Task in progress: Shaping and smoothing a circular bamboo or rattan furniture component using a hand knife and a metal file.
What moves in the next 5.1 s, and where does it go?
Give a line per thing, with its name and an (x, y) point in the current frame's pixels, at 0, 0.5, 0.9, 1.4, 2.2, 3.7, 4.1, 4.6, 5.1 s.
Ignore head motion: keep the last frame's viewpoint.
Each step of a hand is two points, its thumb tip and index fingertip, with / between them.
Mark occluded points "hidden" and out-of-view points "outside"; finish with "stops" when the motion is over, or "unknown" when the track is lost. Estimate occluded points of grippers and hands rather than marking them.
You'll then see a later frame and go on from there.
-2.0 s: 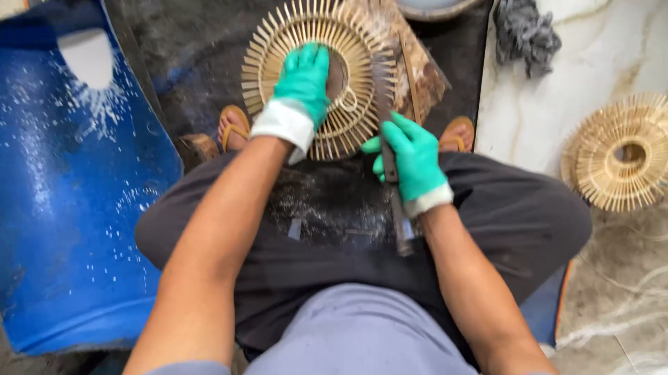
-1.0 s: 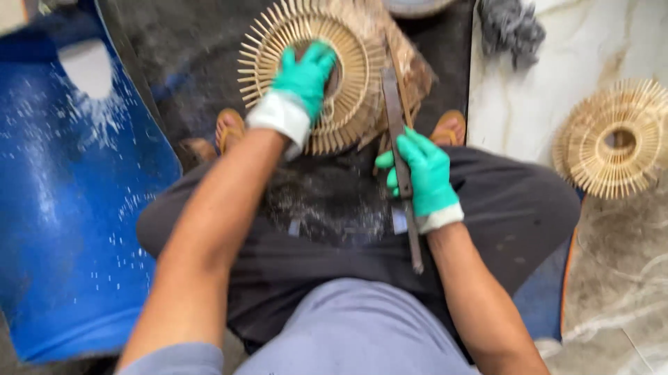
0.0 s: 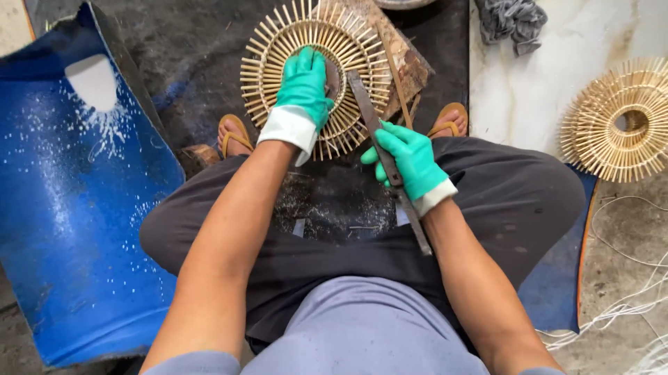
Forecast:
round spoked bamboo frame on wooden mold: (316, 77) (315, 75) (317, 70) (317, 77) (320, 80) (311, 72) (297, 71) (314, 77) (308, 70)
long dark metal knife: (388, 162) (410, 177) (406, 172) (405, 181) (442, 78) hidden outside stops
left hand: (331, 99)/(320, 56) (327, 96)/(323, 62) (332, 98)/(333, 62) (328, 95)/(335, 66) (278, 94)/(267, 76) (269, 86)/(265, 73) (276, 63)/(264, 37) (324, 98)/(279, 63) (320, 107)/(270, 65)
right hand: (383, 135)/(376, 125) (404, 145)/(390, 137) (410, 141)/(393, 144) (406, 143)/(391, 142) (432, 58)/(448, 25) outside/(347, 3) (326, 51)/(355, 72) (299, 48)/(326, 39) (296, 45)/(322, 33)

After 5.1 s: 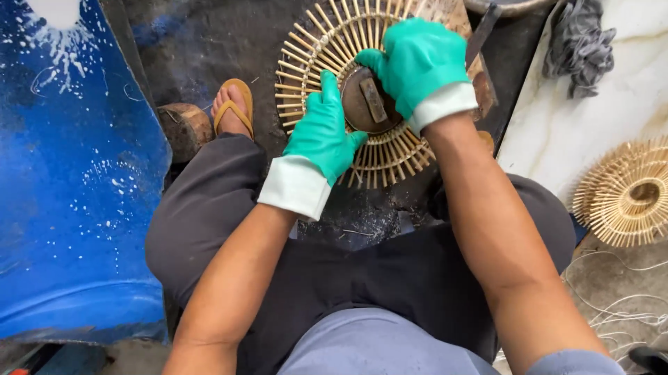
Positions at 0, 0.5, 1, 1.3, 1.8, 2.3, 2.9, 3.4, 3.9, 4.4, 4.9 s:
round spoked bamboo frame on wooden mold: (365, 94) (371, 90) (357, 93) (358, 98) (358, 82) (349, 77) (346, 81) (343, 93) (347, 93) (354, 109) (364, 109)
left hand: (364, 138)/(320, 71) (344, 124)/(325, 99) (323, 90)/(314, 46) (321, 97)/(323, 55) (282, 66)/(264, 22) (264, 86)/(249, 78) (318, 105)/(325, 54) (314, 97)/(311, 56) (310, 100)/(304, 57) (350, 106)/(310, 38) (350, 107)/(312, 50)
right hand: (361, 61)/(395, 58) (409, 43)/(432, 38) (412, 91)/(420, 129) (385, 112)/(386, 142) (539, 6)/(511, 40) (541, 30)/(523, 52) (545, 25)/(528, 44) (558, 24)/(539, 38) (564, 10)/(544, 33) (383, 47)/(407, 56) (398, 37)/(419, 42)

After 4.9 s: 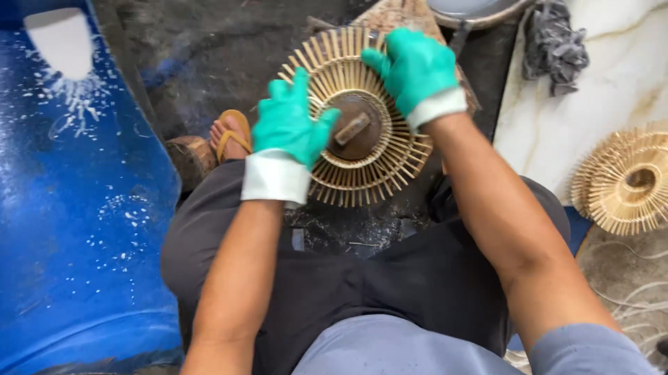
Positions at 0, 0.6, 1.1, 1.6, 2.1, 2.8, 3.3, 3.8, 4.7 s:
round spoked bamboo frame on wooden mold: (352, 118) (335, 99) (332, 114) (345, 117) (348, 106) (355, 107) (349, 101) (355, 99) (349, 90)
left hand: (338, 117)/(296, 67) (334, 121)/(309, 45) (346, 145)/(339, 93) (360, 145)/(308, 73) (331, 127)/(292, 72) (332, 130)/(286, 67) (339, 138)/(281, 62) (337, 130)/(292, 54) (323, 107)/(306, 61)
right hand: (376, 46)/(397, 48) (468, 21)/(458, 43) (386, 90)/(408, 108) (372, 61)/(396, 67) (434, 31)/(446, 41) (430, 31)/(441, 74) (397, 52)/(416, 78) (413, 72)/(430, 102) (353, 47)/(387, 48)

